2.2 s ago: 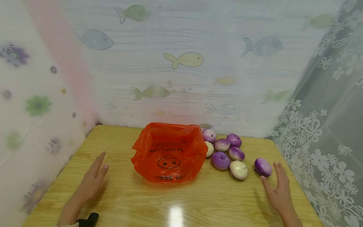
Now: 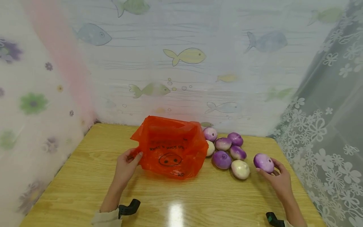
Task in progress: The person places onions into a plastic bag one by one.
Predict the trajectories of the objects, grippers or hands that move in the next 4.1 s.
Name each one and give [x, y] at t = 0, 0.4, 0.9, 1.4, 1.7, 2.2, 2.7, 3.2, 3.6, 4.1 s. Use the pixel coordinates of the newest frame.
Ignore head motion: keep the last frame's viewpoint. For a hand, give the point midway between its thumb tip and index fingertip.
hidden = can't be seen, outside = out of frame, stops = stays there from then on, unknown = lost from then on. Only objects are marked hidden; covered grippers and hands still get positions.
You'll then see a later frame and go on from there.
light purple onion: [264, 163] [260, 164] [253, 165] [240, 166] [230, 166] [212, 165] [191, 163] [174, 149] [167, 142] [164, 138]
right hand: [262, 163] [258, 164] [252, 165] [238, 167] [228, 167] [211, 166] [189, 163] [172, 149] [165, 142] [162, 137]

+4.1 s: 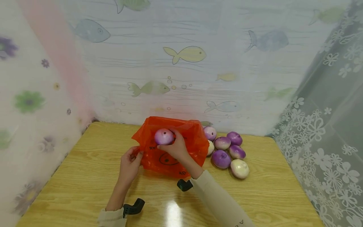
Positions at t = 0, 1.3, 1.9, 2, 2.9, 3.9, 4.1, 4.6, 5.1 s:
right hand: [161, 137] [158, 130] [156, 131] [157, 131] [159, 133] [224, 138] [231, 147] [243, 159] [240, 165]

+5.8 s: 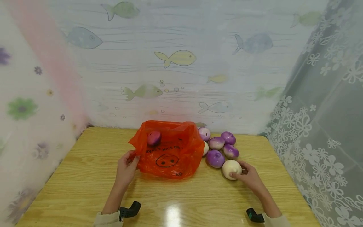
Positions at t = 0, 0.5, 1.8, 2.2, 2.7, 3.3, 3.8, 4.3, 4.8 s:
white onion: [231, 170] [231, 170] [210, 175] [196, 174] [178, 162] [167, 149] [166, 138] [169, 134] [168, 132]
right hand: [232, 167] [230, 167] [210, 173] [196, 172] [178, 160] [166, 145] [165, 137] [167, 133] [166, 130]

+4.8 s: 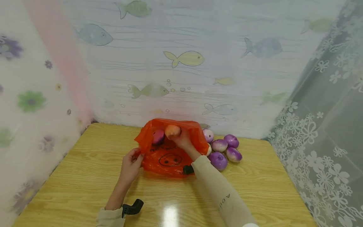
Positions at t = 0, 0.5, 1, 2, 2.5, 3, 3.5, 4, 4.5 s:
right hand: [170, 129] [171, 131] [171, 131] [169, 136] [188, 140] [223, 147] [233, 151] stops

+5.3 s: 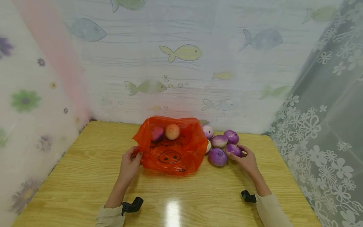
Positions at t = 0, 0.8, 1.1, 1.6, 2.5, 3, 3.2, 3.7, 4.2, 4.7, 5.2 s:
purple and white onion: [234, 151] [230, 154] [224, 158] [204, 162] [174, 142] [173, 130] [176, 128] [181, 129] [184, 128] [187, 129] [187, 132]
right hand: [232, 148] [227, 152] [222, 156] [202, 160] [172, 138] [168, 128] [171, 126] [176, 126] [181, 125] [181, 127] [181, 129]

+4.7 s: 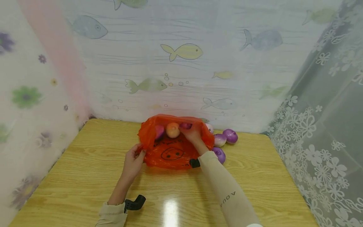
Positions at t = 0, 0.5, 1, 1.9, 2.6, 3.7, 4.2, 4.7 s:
right hand: [180, 124] [180, 126] [177, 133] [217, 140] [217, 150] [215, 156] stops

